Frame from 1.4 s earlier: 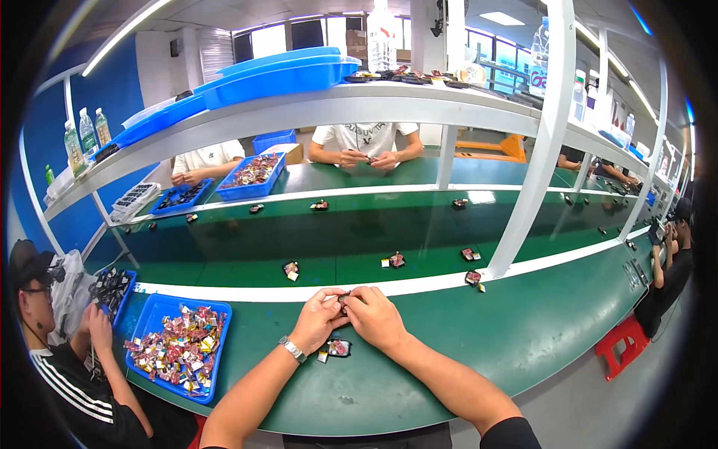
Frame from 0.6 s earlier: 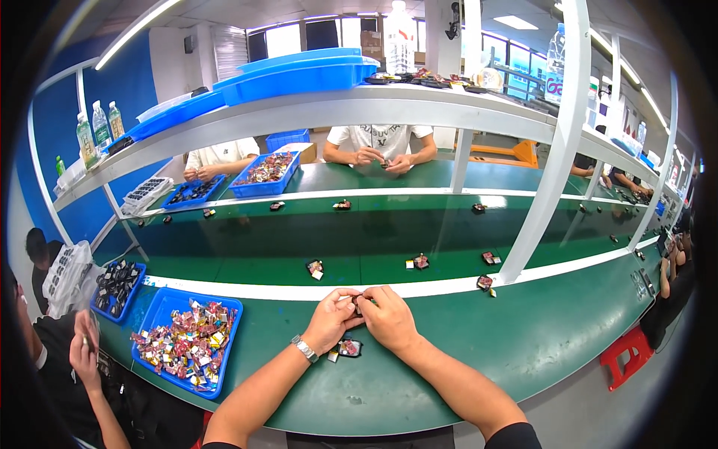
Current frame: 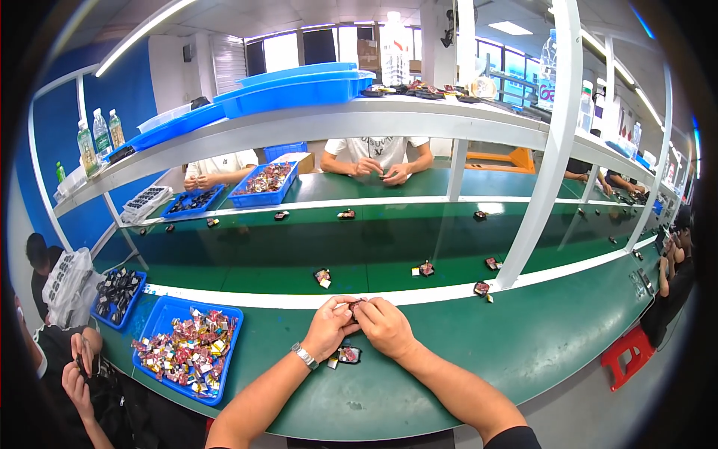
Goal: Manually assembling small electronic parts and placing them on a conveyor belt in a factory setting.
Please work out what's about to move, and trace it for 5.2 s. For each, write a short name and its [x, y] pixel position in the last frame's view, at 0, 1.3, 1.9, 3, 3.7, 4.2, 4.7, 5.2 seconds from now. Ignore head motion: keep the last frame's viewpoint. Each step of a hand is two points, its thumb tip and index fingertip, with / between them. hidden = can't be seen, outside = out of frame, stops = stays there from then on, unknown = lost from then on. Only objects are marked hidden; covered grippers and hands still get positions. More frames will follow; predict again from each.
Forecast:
small black casing with red circuit board: [356, 310] [477, 265] stops
small black casing with red circuit board: [426, 269] [444, 266] [360, 323] [362, 316] [363, 312] [364, 309] [361, 312] [355, 310]
left hand: [350, 309]/[354, 300] [353, 309]/[358, 300] [355, 312]/[369, 311] [361, 322]/[366, 308] [356, 316]/[361, 305] stops
right hand: [364, 318]/[359, 308] [439, 273]/[453, 257] [376, 329]/[362, 298] [370, 325]/[367, 322] [365, 323]/[361, 316] stops

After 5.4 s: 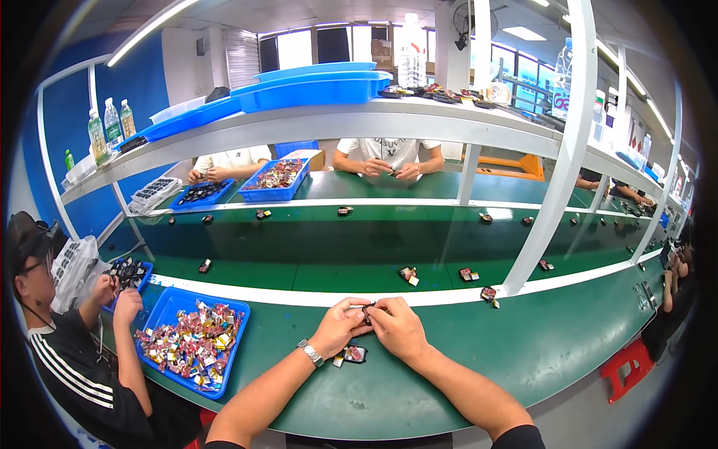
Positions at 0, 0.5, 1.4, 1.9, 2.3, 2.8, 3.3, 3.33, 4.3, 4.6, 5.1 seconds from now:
small black casing with red circuit board: [367, 311] [371, 311] [374, 269] stops
small black casing with red circuit board: [407, 274] [407, 274] [432, 269] [379, 298] [354, 293] [362, 297] [361, 297] [362, 297] [368, 299] [371, 296] [371, 294]
left hand: [364, 314]/[368, 303] [363, 311]/[366, 303] [358, 265]/[359, 263] [361, 293]/[368, 296] [358, 302]/[364, 288] [361, 306]/[366, 293] [362, 310]/[368, 294] [362, 311]/[368, 294] [360, 305]/[366, 296] stops
right hand: [374, 318]/[371, 310] [372, 317]/[374, 308] [417, 279]/[435, 263] [375, 311]/[372, 276] [371, 307]/[371, 289] [375, 315]/[365, 304] [372, 312]/[370, 307] [372, 312]/[370, 307] [368, 312]/[365, 308] [367, 312]/[363, 307] [364, 310]/[359, 302]

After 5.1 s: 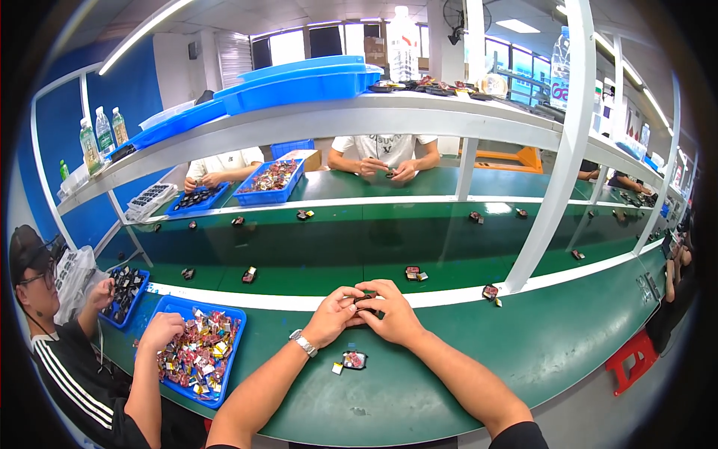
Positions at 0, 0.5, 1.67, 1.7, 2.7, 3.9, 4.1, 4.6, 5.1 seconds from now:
small black casing with red circuit board: [365, 303] [369, 300] [356, 307] [356, 307] [363, 312] [402, 276] [408, 270] stops
small black casing with red circuit board: [249, 275] [249, 275] [249, 275] [249, 275] [249, 275] [296, 279] [304, 281] [356, 290] [348, 294]
left hand: [357, 305]/[360, 295] [355, 303]/[358, 293] [359, 304]/[364, 294] [359, 304]/[363, 294] [359, 303]/[361, 296] [305, 280]/[288, 277] [310, 283]/[301, 272] [357, 293]/[359, 281] [358, 290]/[363, 283]
right hand: [363, 313]/[358, 305] [364, 311]/[358, 305] [368, 309]/[366, 304] [368, 309]/[367, 304] [367, 301]/[368, 289] [390, 285]/[389, 272] [372, 299]/[371, 286] [369, 296]/[373, 286] [377, 301]/[368, 293]

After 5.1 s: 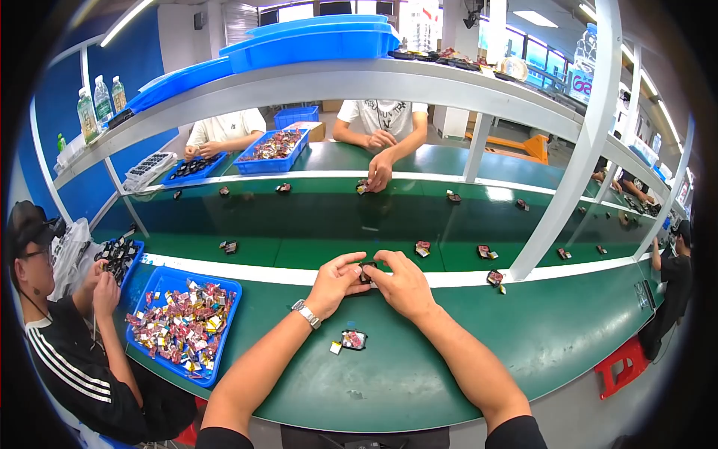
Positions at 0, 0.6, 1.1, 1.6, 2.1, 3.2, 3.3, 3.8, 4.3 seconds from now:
small black casing with red circuit board: [367, 273] [379, 274] [381, 275] [381, 276] [380, 275] [377, 277] [380, 277] [379, 285] [376, 284]

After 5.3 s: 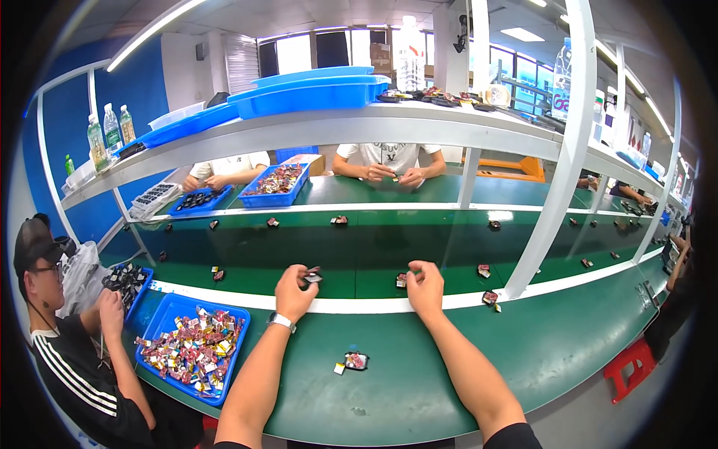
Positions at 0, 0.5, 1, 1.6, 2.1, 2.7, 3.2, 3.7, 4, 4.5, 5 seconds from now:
small black casing with red circuit board: [403, 280] [427, 278] stops
small black casing with red circuit board: [310, 276] [369, 292] [371, 297] [372, 296] [373, 296] [373, 292] [372, 295] [369, 295] [368, 296] stops
left hand: [313, 284]/[305, 271] [357, 295]/[363, 281] [363, 298]/[370, 289] [363, 301]/[368, 288] [360, 296]/[367, 288] [359, 297]/[363, 288] [357, 295]/[360, 285] [361, 295]/[364, 286] [361, 296]/[364, 287] [360, 295]/[365, 287] [355, 295]/[357, 286]
right hand: [412, 274]/[415, 265] [371, 305]/[369, 295] [376, 309]/[374, 303] [373, 309]/[371, 304] [371, 306]/[367, 299] [368, 305]/[364, 297] [370, 302]/[369, 292] [372, 302]/[370, 296] [372, 302]/[370, 293] [373, 301]/[370, 295] [362, 306]/[363, 293]

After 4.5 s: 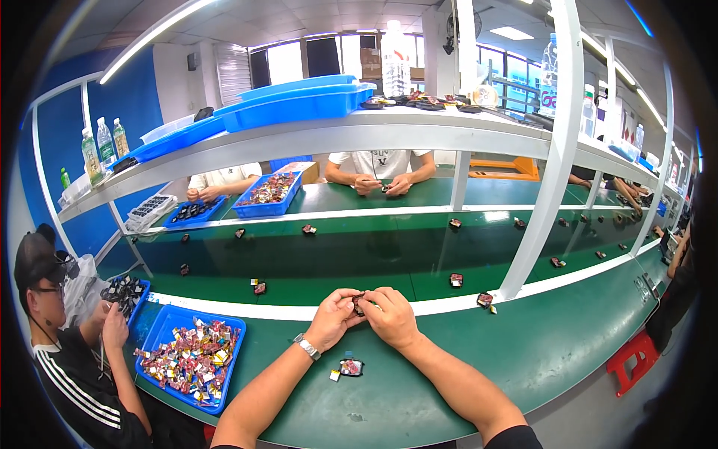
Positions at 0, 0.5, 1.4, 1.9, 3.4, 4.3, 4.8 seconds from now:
small black casing with red circuit board: [358, 303] [355, 300] [413, 274] stops
small black casing with red circuit board: [351, 368] [351, 368] [348, 369] [359, 323] [370, 312] [365, 307] [367, 306]
left hand: [354, 302]/[358, 294] [349, 302]/[351, 292] [359, 306]/[362, 304] [358, 307]/[371, 308] [362, 312]/[367, 304] [356, 306]/[359, 298] [357, 307]/[360, 299]
right hand: [367, 307]/[363, 302] [356, 313]/[356, 300] [356, 380]/[358, 358] [373, 331]/[363, 311] [370, 322]/[367, 316] [371, 319]/[365, 309] [372, 319]/[368, 309]

